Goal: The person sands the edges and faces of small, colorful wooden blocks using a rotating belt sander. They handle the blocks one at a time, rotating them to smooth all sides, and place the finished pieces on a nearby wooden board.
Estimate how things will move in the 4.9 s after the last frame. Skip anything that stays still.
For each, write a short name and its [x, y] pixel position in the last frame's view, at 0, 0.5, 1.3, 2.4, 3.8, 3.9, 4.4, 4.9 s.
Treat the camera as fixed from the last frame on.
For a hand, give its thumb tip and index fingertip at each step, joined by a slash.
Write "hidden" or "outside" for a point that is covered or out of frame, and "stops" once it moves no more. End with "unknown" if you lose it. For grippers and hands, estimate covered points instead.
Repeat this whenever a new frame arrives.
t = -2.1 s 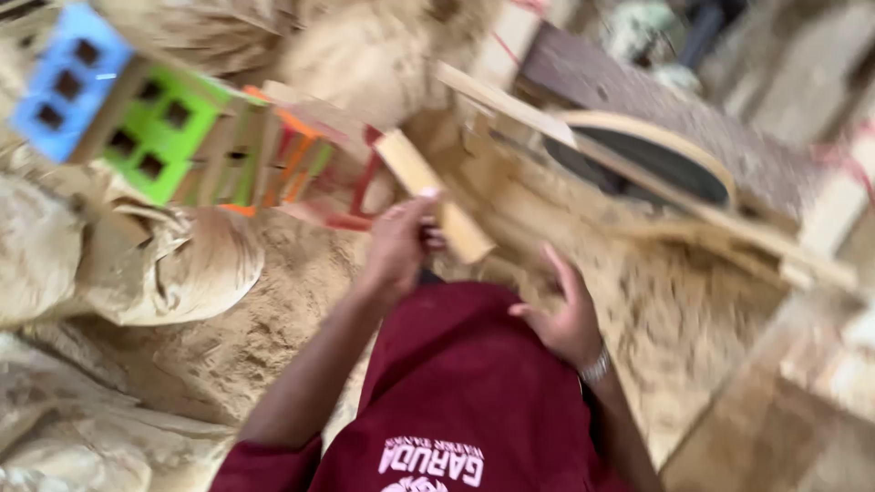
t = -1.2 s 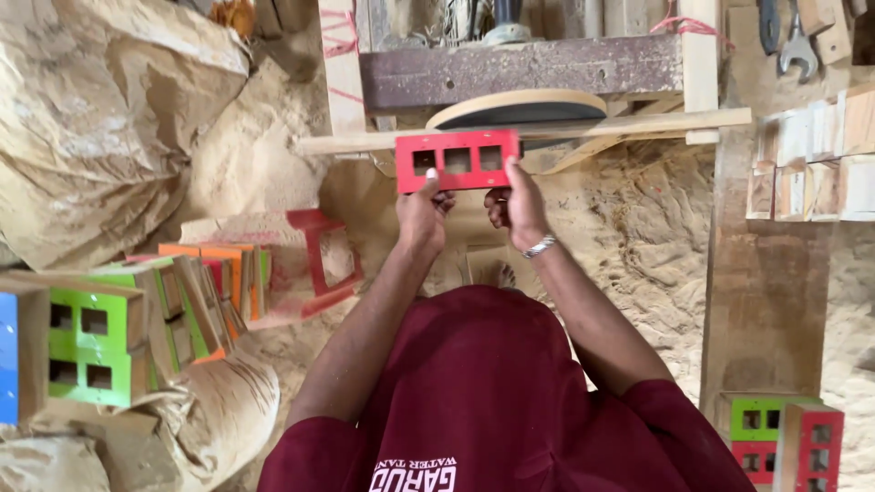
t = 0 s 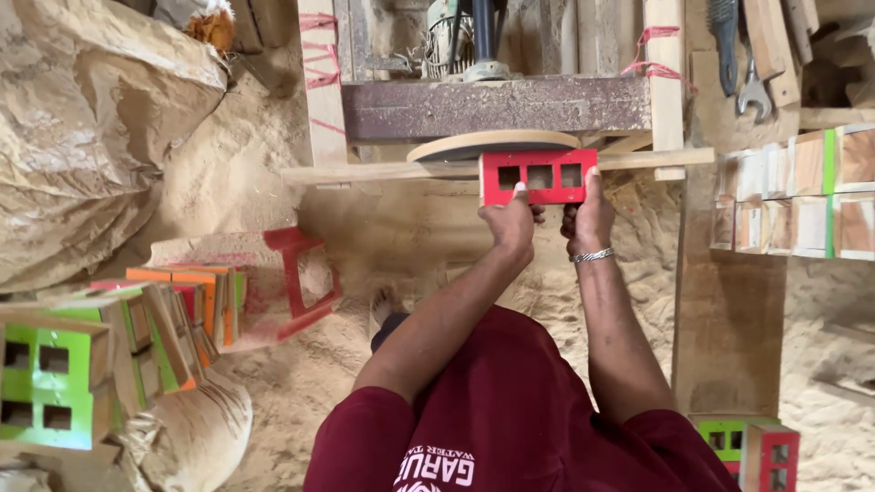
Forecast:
red-faced wooden block with three square holes: [539, 178] [591, 242] [451, 189] [530, 170] [588, 324] [551, 291] [434, 172] [488, 171]
left hand: [522, 184]/[505, 199] [544, 253]/[540, 239] [427, 201]/[428, 200] [511, 176]/[496, 192] [533, 348]/[518, 299] [508, 307]/[506, 284] [410, 186]/[414, 185] [467, 184]/[465, 182]
right hand: [599, 169]/[577, 197] [674, 258]/[632, 235] [505, 187]/[492, 208] [585, 155]/[565, 187] [667, 361]/[617, 327] [626, 321]/[584, 306] [490, 168]/[475, 196] [547, 158]/[525, 180]

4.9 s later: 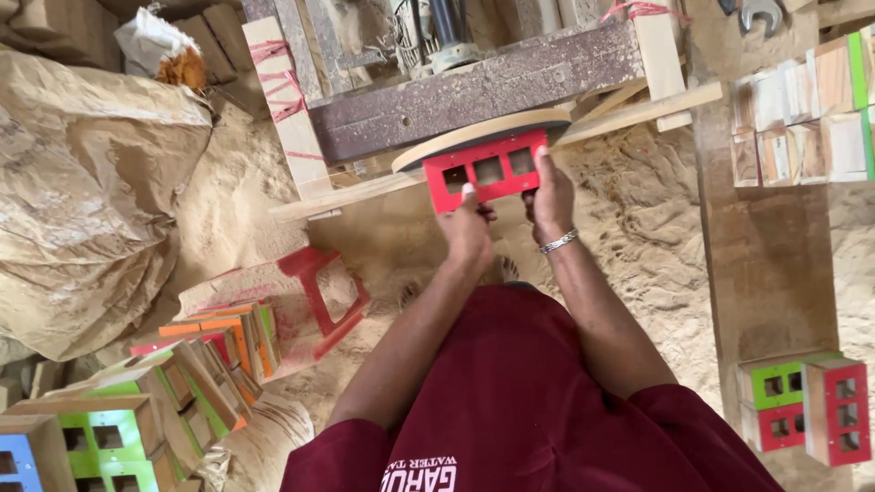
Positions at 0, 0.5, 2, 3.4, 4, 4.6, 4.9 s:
red-faced wooden block with three square holes: [487, 169] [567, 159] [470, 230] [577, 201] [580, 342] [507, 330] [506, 308]
left hand: [468, 186]/[466, 184] [551, 169]/[533, 185] [450, 218]/[467, 220] [563, 188]/[557, 189] [561, 373]/[556, 329] [488, 347]/[480, 306] [461, 324]/[440, 288]
right hand: [544, 148]/[525, 173] [632, 143]/[607, 172] [487, 211]/[467, 231] [600, 182]/[580, 193] [598, 366]/[590, 314] [523, 340]/[538, 289] [563, 314]/[545, 299]

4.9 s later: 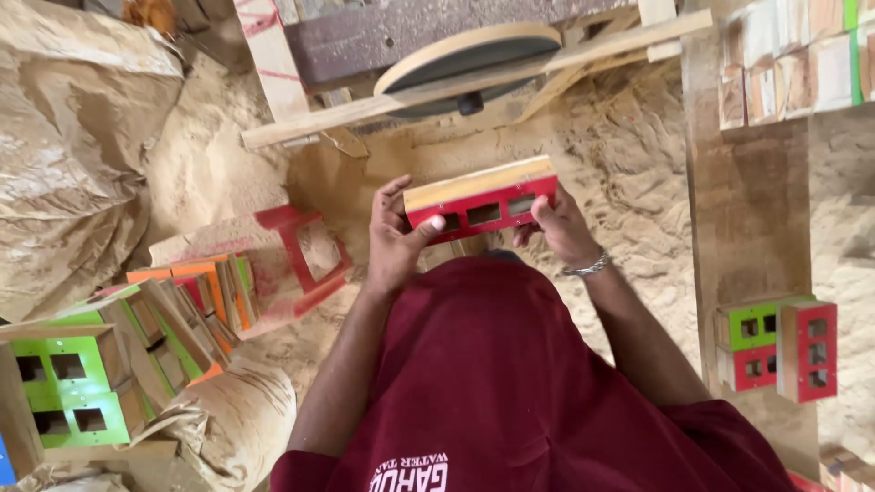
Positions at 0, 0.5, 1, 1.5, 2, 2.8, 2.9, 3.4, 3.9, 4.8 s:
red-faced wooden block with three square holes: [481, 200] [414, 115] [405, 115] [471, 95] [530, 75] [520, 209] [504, 208] [455, 140] [455, 146] [532, 114]
left hand: [437, 218]/[416, 186] [369, 142]/[379, 141] [362, 137]/[377, 136] [432, 116]/[444, 128] [488, 91]/[495, 108] [509, 221]/[502, 184] [492, 203]/[488, 178] [437, 133]/[451, 139] [440, 137]/[446, 145] [515, 110]/[509, 120]
right hand: [536, 196]/[521, 192] [472, 95]/[457, 127] [459, 91]/[446, 121] [525, 67]/[512, 102] [593, 50]/[577, 89] [535, 218]/[546, 168] [526, 198]/[522, 165] [469, 117]/[452, 148] [468, 121]/[474, 162] [550, 90]/[531, 120]

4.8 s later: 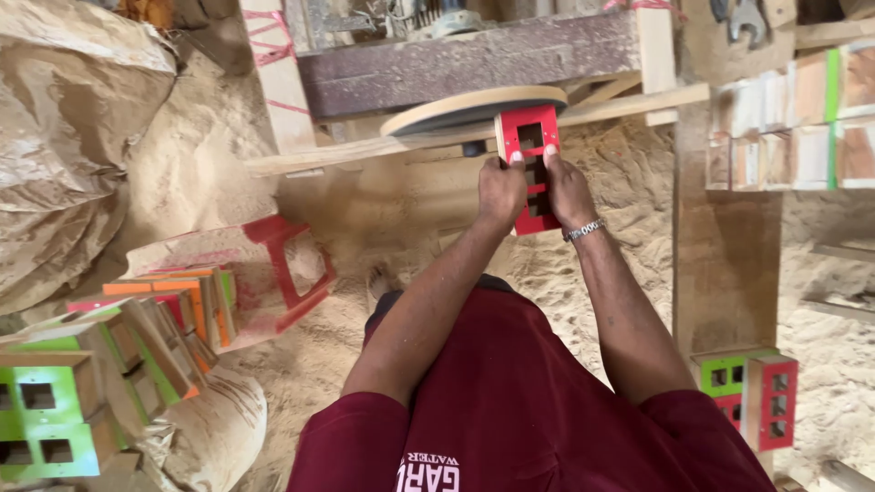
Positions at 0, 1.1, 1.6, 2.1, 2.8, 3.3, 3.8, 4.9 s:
red-faced wooden block with three square holes: [532, 168] [506, 245] [474, 206] [442, 136] [459, 119] [524, 115] [579, 87] [707, 416]
left hand: [517, 162]/[509, 169] [519, 290]/[500, 266] [433, 232]/[453, 236] [412, 139]/[422, 146] [434, 123]/[441, 130] [507, 115]/[517, 131] [570, 86]/[577, 107] [604, 339]/[611, 336]
right hand: [553, 152]/[531, 173] [525, 291]/[555, 254] [544, 225]/[524, 219] [501, 135]/[485, 140] [514, 119]/[505, 122] [585, 109]/[571, 109] [654, 90]/[625, 83] [720, 439]/[718, 434]

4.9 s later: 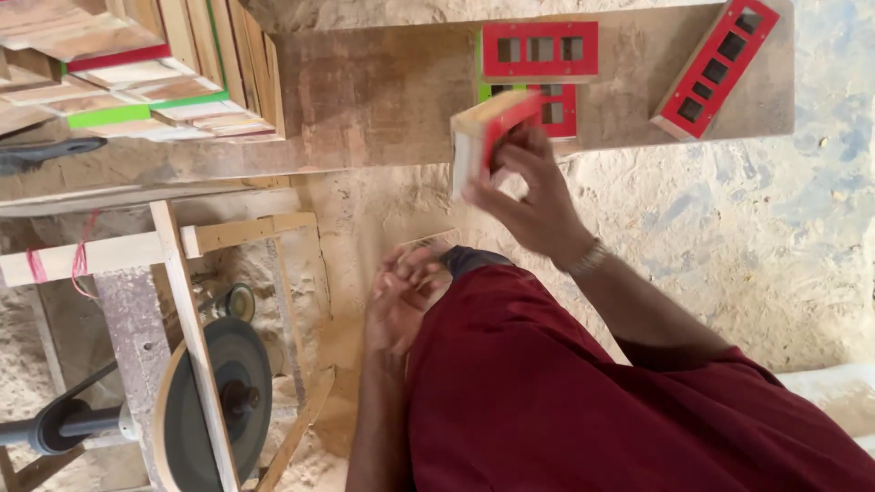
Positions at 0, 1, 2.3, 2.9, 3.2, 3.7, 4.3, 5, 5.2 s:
red-faced wooden block with three square holes: [495, 139] hidden hidden [545, 57] stops
blue-faced wooden block with three square holes: outside outside [351, 455] [313, 356] [269, 387] [284, 371] [259, 281] [302, 229] [344, 262]
left hand: [389, 276]/[400, 246] outside outside [317, 459]/[320, 454] [267, 477]/[266, 475] [266, 456]/[264, 455] [250, 338]/[265, 343] [316, 313]/[290, 321] [358, 382]/[316, 389]
right hand: [475, 195]/[483, 175] [361, 278]/[359, 259] outside [291, 388]/[305, 388] [225, 418]/[263, 421] [215, 391]/[254, 396] [194, 280]/[234, 297] [279, 245]/[269, 248] [347, 298]/[296, 283]

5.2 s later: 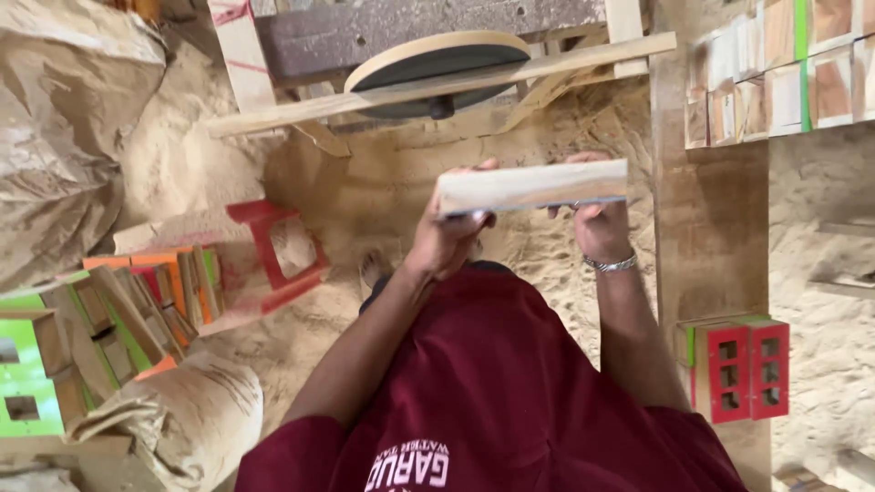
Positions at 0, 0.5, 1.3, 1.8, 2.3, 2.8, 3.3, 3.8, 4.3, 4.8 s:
blue-faced wooden block with three square holes: [532, 189] [467, 176] [418, 139] [431, 130] [477, 120] [528, 107] [552, 197] [489, 191] [420, 129] [475, 122]
left hand: [482, 218]/[469, 177] [422, 215]/[381, 164] [397, 127]/[419, 134] [418, 116]/[427, 128] [462, 105]/[463, 120] [515, 97]/[511, 113] [522, 241]/[513, 192] [473, 193]/[474, 179] [404, 122]/[414, 135] [457, 107]/[462, 128]
right hand: [593, 211]/[577, 159] [518, 205]/[523, 161] [430, 109]/[416, 134] [446, 99]/[443, 132] [494, 91]/[480, 121] [548, 79]/[528, 103] [563, 233]/[556, 200] [510, 180]/[499, 175] [434, 108]/[422, 134] [489, 94]/[476, 120]

